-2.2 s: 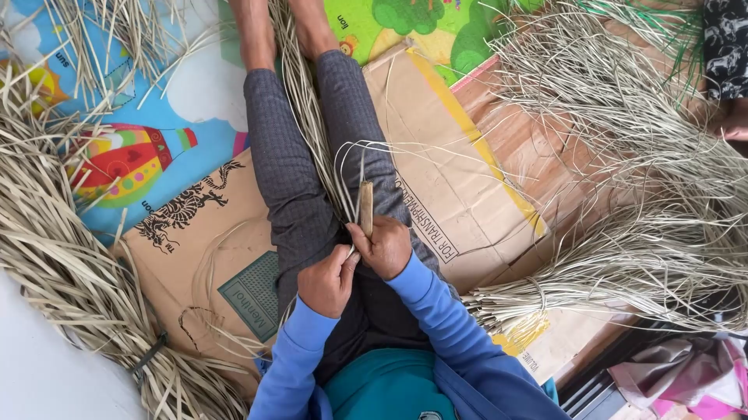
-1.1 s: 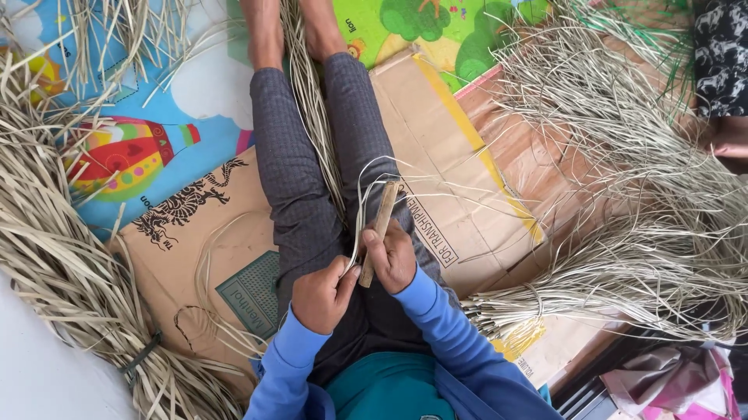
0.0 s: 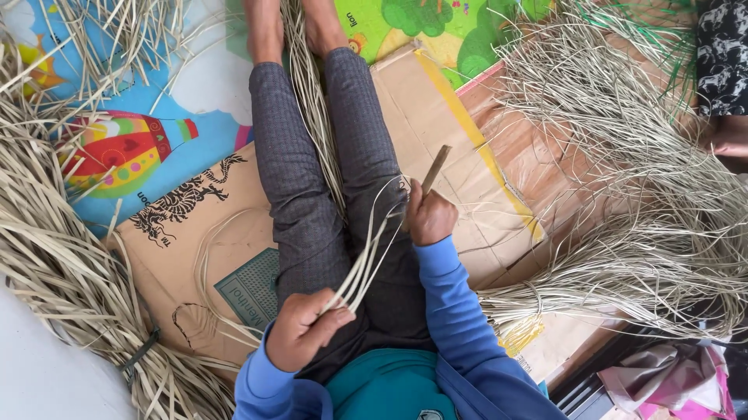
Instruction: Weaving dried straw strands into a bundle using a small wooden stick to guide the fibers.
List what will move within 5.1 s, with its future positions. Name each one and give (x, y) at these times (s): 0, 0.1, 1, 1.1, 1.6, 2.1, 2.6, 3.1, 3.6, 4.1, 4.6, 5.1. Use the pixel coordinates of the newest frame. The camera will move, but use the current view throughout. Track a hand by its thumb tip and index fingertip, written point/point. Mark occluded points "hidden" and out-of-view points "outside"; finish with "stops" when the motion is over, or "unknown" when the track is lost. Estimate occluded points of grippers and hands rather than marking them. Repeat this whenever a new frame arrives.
small flat wooden stick: (430, 178) (435, 176) (370, 223) (364, 221) (379, 193) (383, 221) (401, 228) (393, 233) (371, 224) (457, 173) (408, 223) (327, 232)
small bunch of dried straw strands: (362, 271) (356, 261) (353, 238) (349, 238) (369, 269) (344, 232) (351, 238) (353, 232) (356, 237) (304, 273) (298, 216) (340, 232)
left hand: (346, 315)/(344, 325) (337, 305)/(341, 315) (358, 265)/(349, 282) (355, 266)/(346, 282) (372, 327)/(363, 342) (352, 261)/(343, 283) (360, 264)/(354, 276) (359, 263)/(355, 273) (361, 261)/(352, 279) (259, 361)/(265, 342) (299, 247)/(307, 259) (342, 257)/(335, 266)
right hand: (415, 183)/(420, 204) (419, 181)/(422, 205) (351, 235)/(373, 262) (345, 236)/(370, 261) (365, 206)/(381, 223) (375, 217)/(354, 235) (391, 232)/(358, 238) (385, 234)/(363, 254) (353, 234)/(370, 259) (438, 179)/(437, 202) (396, 238)/(394, 236) (345, 254)/(344, 256)

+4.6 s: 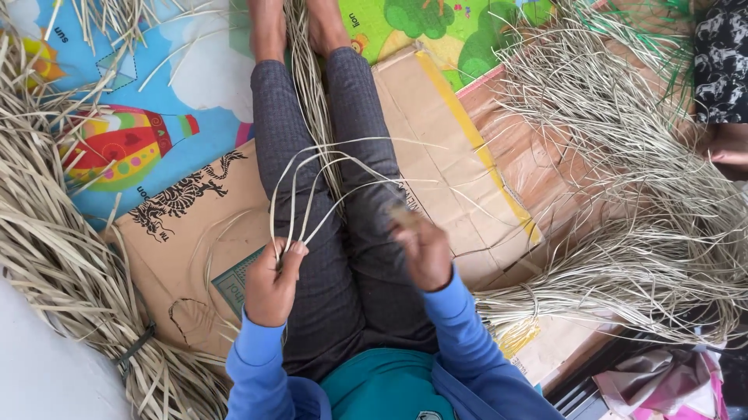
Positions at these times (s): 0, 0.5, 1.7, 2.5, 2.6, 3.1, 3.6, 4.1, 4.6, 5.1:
small flat wooden stick: (404, 220) (324, 228) (343, 230) (344, 226) (342, 227) (358, 222) (404, 213) (377, 230) (367, 233) (388, 208)
small bunch of dried straw strands: (296, 212) (337, 229) (359, 227) (364, 226) (364, 227) (355, 242) (326, 213) (318, 201) (377, 209) (368, 265)
left hand: (296, 243)/(304, 256) (339, 253)/(332, 262) (346, 257)/(347, 262) (346, 248)/(347, 254) (346, 248)/(346, 254) (323, 243)/(325, 253) (273, 238)/(285, 248) (305, 237)/(314, 241) (349, 262)/(353, 263) (357, 286)/(354, 290)
right hand: (393, 235)/(390, 233) (342, 251)/(341, 253) (353, 239)/(357, 259) (350, 238)/(352, 255) (350, 237)/(352, 256) (370, 231)/(375, 259) (418, 202)/(397, 223) (361, 244)/(348, 245) (350, 244)/(359, 249) (369, 220)/(381, 239)

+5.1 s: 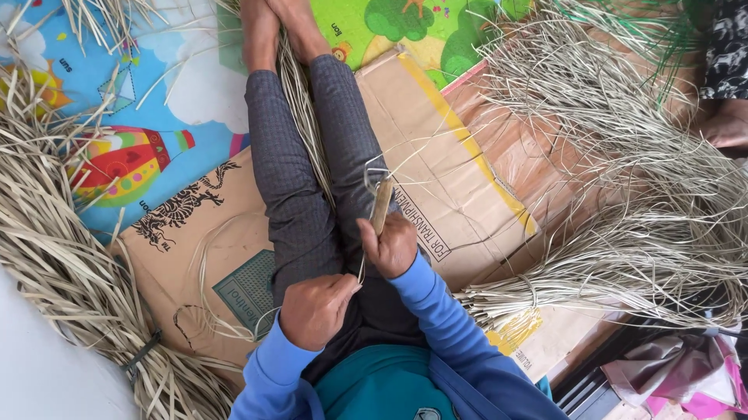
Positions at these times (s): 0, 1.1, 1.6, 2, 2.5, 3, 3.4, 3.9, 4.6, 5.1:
small flat wooden stick: (381, 210) (530, 319) (314, 244) (324, 232) (324, 234) (336, 254) (364, 248) (340, 243) (332, 248) (333, 238)
small bunch of dried straw strands: (362, 266) (305, 209) (262, 209) (341, 224) (345, 223) (292, 210) (332, 214) (345, 221) (353, 218) (343, 223)
left hand: (351, 287)/(348, 291) (281, 243)/(287, 253) (247, 245)/(271, 249) (326, 251)/(330, 260) (330, 256)/(329, 257) (278, 246)/(290, 248) (318, 248)/(325, 250) (338, 255)/(337, 254) (338, 262)/(335, 254) (333, 260)/(333, 255)
right hand: (363, 222)/(376, 240) (511, 302)/(471, 261) (327, 253)/(333, 255) (338, 244)/(339, 265) (341, 240)/(341, 262) (346, 278)/(354, 270) (352, 240)/(343, 240) (347, 243)/(343, 238) (351, 248)/(351, 245) (341, 250)/(348, 242)

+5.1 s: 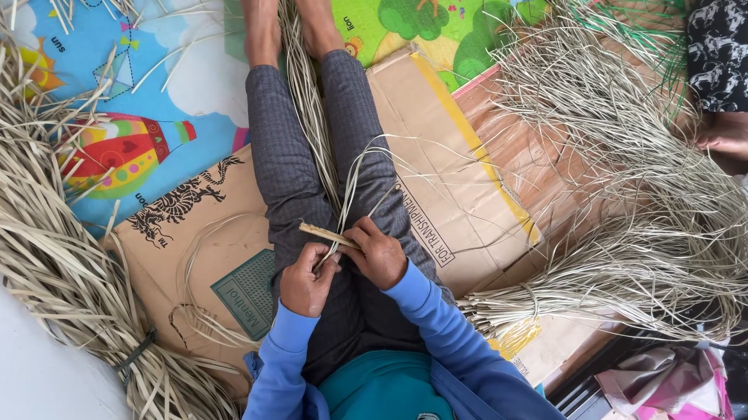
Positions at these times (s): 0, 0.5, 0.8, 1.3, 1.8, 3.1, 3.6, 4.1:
small flat wooden stick: (332, 237) (345, 227) (347, 229) (333, 232) (329, 236) (374, 222) (376, 204) (336, 229)
small bunch of dried straw strands: (342, 222) (338, 229) (336, 230) (310, 211) (285, 212) (338, 246) (324, 227) (319, 217)
left hand: (332, 259)/(332, 255) (331, 252)/(335, 256) (331, 250)/(333, 254) (306, 243)/(309, 245) (287, 241)/(294, 241) (302, 247)/(304, 255) (300, 245)/(304, 252) (319, 248)/(328, 252)
right hand: (340, 249)/(347, 241) (340, 241)/(349, 249) (341, 242)/(351, 249) (339, 244)/(345, 243) (336, 251)/(342, 246) (388, 225)/(392, 252) (388, 226)/(382, 229) (342, 243)/(344, 252)

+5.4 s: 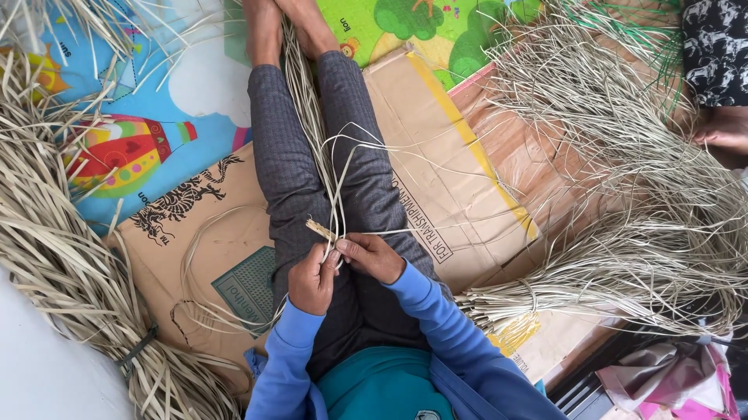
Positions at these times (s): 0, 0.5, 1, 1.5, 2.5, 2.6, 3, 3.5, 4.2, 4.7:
small flat wooden stick: (327, 234) (332, 239) (362, 213) (323, 237) (328, 271) (330, 271) (325, 262) (337, 252) (321, 255) (322, 249)
small bunch of dried straw strands: (335, 222) (345, 226) (332, 233) (336, 227) (313, 248) (313, 248) (291, 222) (288, 221) (307, 224) (309, 224)
left hand: (336, 250)/(338, 256) (328, 248)/(332, 256) (305, 245)/(308, 252) (328, 250)/(328, 258) (294, 241)/(304, 244) (297, 242)/(304, 243) (287, 240)/(291, 247) (286, 241)/(293, 249) (306, 246)/(315, 249) (310, 249)/(311, 253)
right hand: (341, 238)/(346, 260) (351, 240)/(362, 270) (381, 225)/(370, 246) (334, 245)/(343, 266) (337, 280)/(352, 280) (338, 279)/(353, 282) (339, 264)/(349, 276) (349, 258)/(365, 258) (333, 261)/(343, 262) (334, 255)/(344, 260)

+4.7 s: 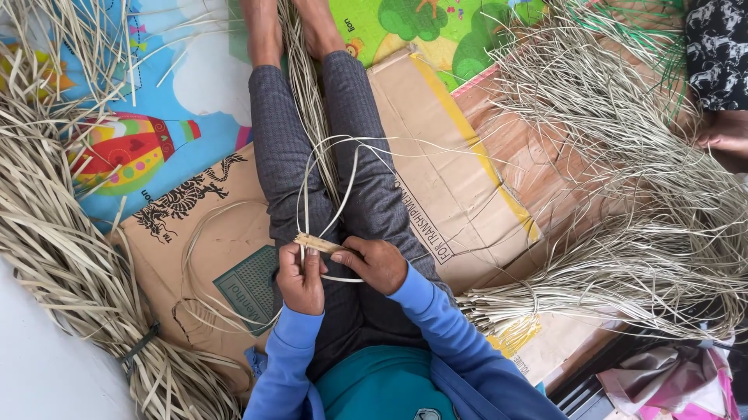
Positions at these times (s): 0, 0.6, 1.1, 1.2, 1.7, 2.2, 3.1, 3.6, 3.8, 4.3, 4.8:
small flat wooden stick: (324, 246) (325, 242) (325, 241) (325, 240) (327, 245) (331, 247) (332, 238) (333, 249) (341, 248) (367, 221) (366, 209)
small bunch of dried straw strands: (311, 222) (319, 223) (330, 225) (331, 225) (330, 227) (344, 232) (336, 218) (342, 231) (351, 242) (333, 247) (314, 230)
left hand: (311, 246)/(313, 250) (320, 251)/(323, 253) (337, 258)/(342, 260) (336, 259)/(341, 260) (335, 255)/(339, 264) (328, 250)/(332, 260) (340, 256)/(344, 264) (339, 255)/(339, 266) (324, 250)/(332, 253) (297, 241)/(305, 245) (298, 235)/(307, 238)
right hand: (336, 252)/(345, 257) (337, 251)/(344, 257) (338, 251)/(347, 265) (339, 249)/(348, 265) (339, 251)/(348, 271) (349, 253)/(356, 278) (336, 263)/(342, 262) (348, 253)/(364, 279) (358, 251)/(373, 279) (382, 230)/(375, 262) (378, 218)/(368, 242)

